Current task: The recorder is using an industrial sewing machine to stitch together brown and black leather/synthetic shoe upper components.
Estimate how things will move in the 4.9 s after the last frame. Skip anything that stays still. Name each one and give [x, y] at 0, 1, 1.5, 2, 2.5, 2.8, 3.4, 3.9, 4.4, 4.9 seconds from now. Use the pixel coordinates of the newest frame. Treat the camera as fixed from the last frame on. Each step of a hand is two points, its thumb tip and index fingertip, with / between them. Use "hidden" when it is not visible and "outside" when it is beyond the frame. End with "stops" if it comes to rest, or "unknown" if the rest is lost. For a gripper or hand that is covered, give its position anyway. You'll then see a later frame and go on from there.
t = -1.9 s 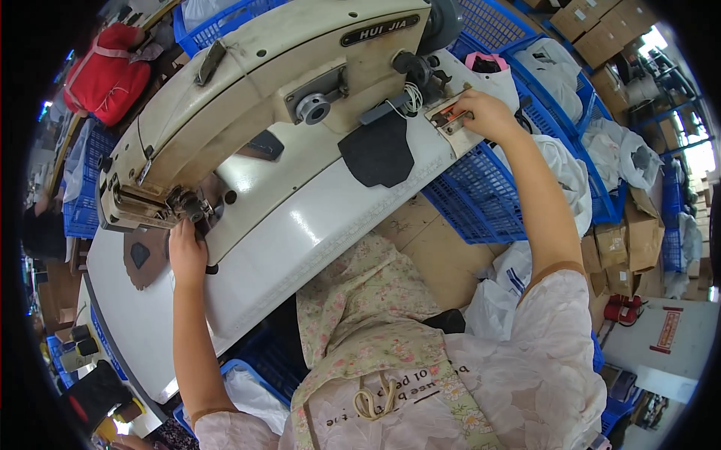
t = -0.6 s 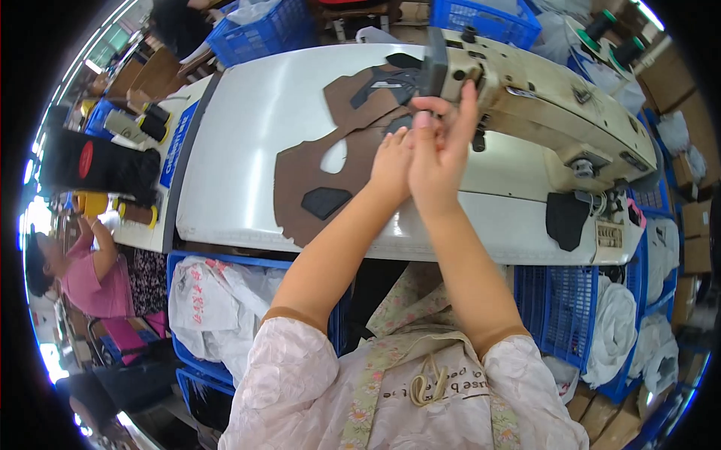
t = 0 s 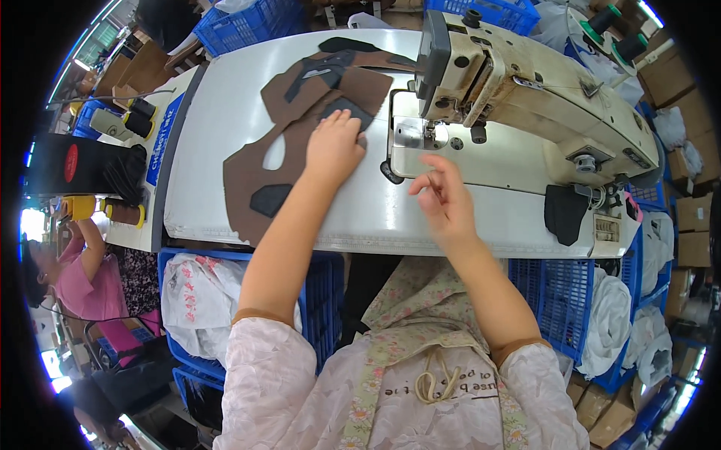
orange thread snips: hidden [430, 191] [599, 231] [606, 229] stops
brown leather shoe upper: [299, 126] [293, 126] [292, 121] [269, 130] [275, 136] [269, 134] [300, 187] [420, 255] [441, 282] [439, 277]
black fabric panel: hidden hidden hidden hidden hidden [648, 170] [366, 188] [446, 169] [472, 226] [467, 218]
left hand: [359, 136]/[355, 122] [321, 153]/[334, 129] [322, 141]/[321, 127] [306, 146]/[304, 131] [316, 147]/[315, 130] [305, 146]/[302, 134] [336, 228]/[326, 206] [350, 222]/[352, 199] [409, 155]/[439, 141] [351, 138]/[360, 126]
right hand: [415, 189]/[420, 160] [417, 196]/[414, 190] [592, 232]/[590, 219] [602, 151]/[609, 144] [609, 153]/[619, 154] [632, 169]/[649, 185] [361, 231]/[357, 213] [468, 197]/[466, 197] [492, 248]/[492, 252] [488, 237]/[488, 241]

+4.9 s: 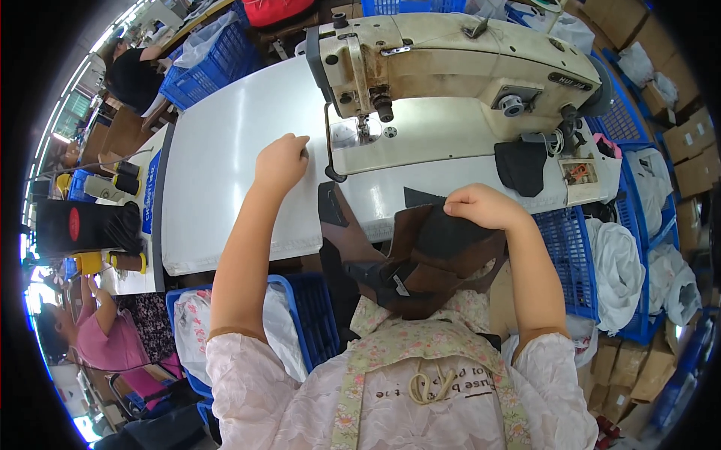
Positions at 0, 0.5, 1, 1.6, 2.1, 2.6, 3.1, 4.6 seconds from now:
brown leather shoe upper: [408, 261] [415, 241] [422, 243] [409, 248] [403, 246] [400, 238] [393, 235] [394, 236]
black fabric panel: [421, 198] [451, 159] [387, 162] [383, 168] [381, 164] [379, 151] [375, 149] [377, 144]
left hand: [301, 154]/[308, 142] [361, 187]/[351, 166] [363, 176]/[362, 150] [363, 176]/[368, 153] [362, 174]/[369, 151] [358, 163]/[366, 143] [357, 158]/[358, 143] unknown
right hand: [446, 210]/[450, 215] [462, 179]/[468, 181] [392, 182]/[393, 168] [394, 181]/[387, 162] [389, 181]/[386, 162] [386, 172]/[383, 153] stops

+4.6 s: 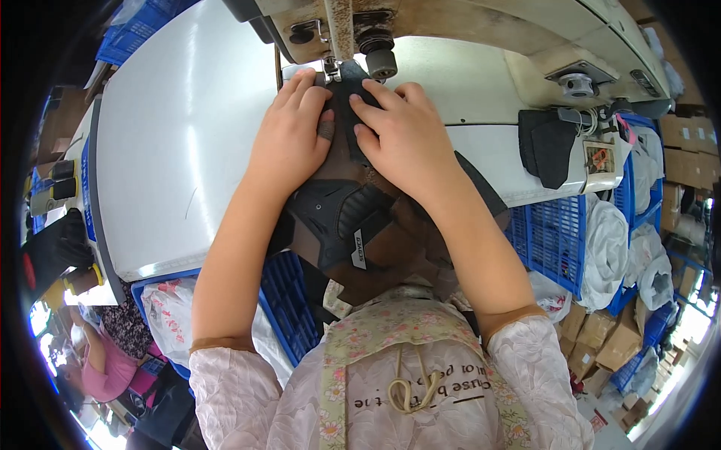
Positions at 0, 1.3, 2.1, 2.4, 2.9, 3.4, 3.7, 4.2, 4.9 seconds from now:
brown leather shoe upper: [377, 225] [373, 220] [373, 218] [372, 221] [371, 220] [372, 219] [370, 216] [367, 209] [364, 202]
right hand: [362, 128]/[358, 102] [359, 139]/[358, 122] [357, 138]/[358, 118] [359, 145]/[354, 119] [356, 144]/[352, 117] [358, 145]/[354, 119] [357, 141]/[353, 116] [356, 134]/[356, 109] [354, 123]/[357, 105]

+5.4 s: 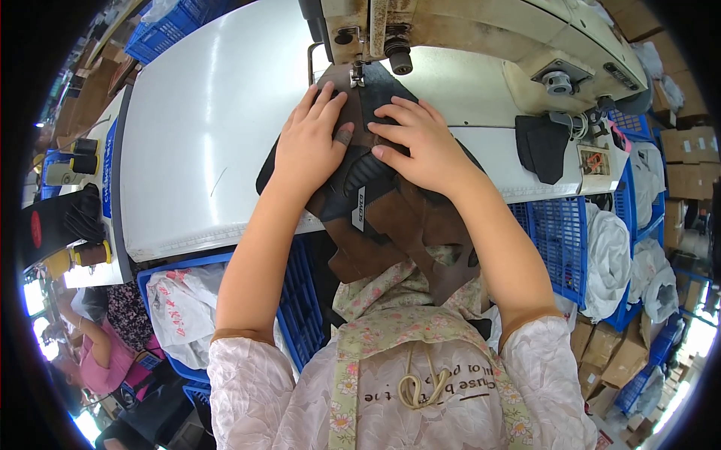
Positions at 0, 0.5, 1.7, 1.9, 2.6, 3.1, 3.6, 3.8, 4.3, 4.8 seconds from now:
brown leather shoe upper: [380, 193] [377, 186] [380, 166] [381, 165] [378, 153] [378, 153] [378, 151] [378, 149] [382, 147] [345, 161]
black fabric panel: [385, 90] [385, 86] [380, 76] [378, 76] [377, 73] [376, 73] [376, 72] [375, 73] [381, 76] [383, 83]
left hand: [344, 126]/[341, 95] [345, 118]/[338, 89] [345, 92]/[338, 73] [344, 88]/[335, 69] [341, 75]/[335, 60] [340, 77]/[338, 62] [343, 77]/[335, 61] [343, 76]/[336, 61] [287, 116]/[277, 115] [272, 106]/[270, 105]
right hand: [377, 152]/[376, 131] [375, 146]/[375, 124] [376, 114]/[377, 99] [374, 110]/[377, 96] [370, 97]/[374, 86] [372, 96]/[373, 85] [373, 96]/[373, 83] [373, 96]/[374, 84] [397, 84]/[393, 72] [378, 108]/[391, 91]

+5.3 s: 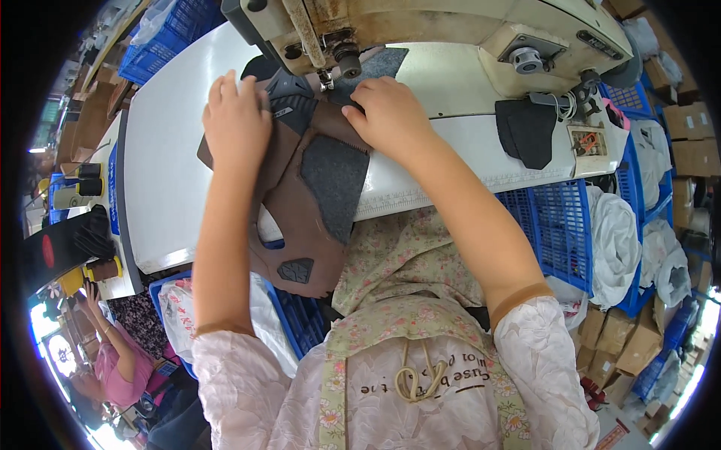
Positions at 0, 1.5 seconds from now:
brown leather shoe upper: [295, 163] [269, 155]
left hand: [255, 91]/[249, 77] [353, 148]/[349, 128]
right hand: [349, 111]/[358, 106] [351, 109]/[341, 94]

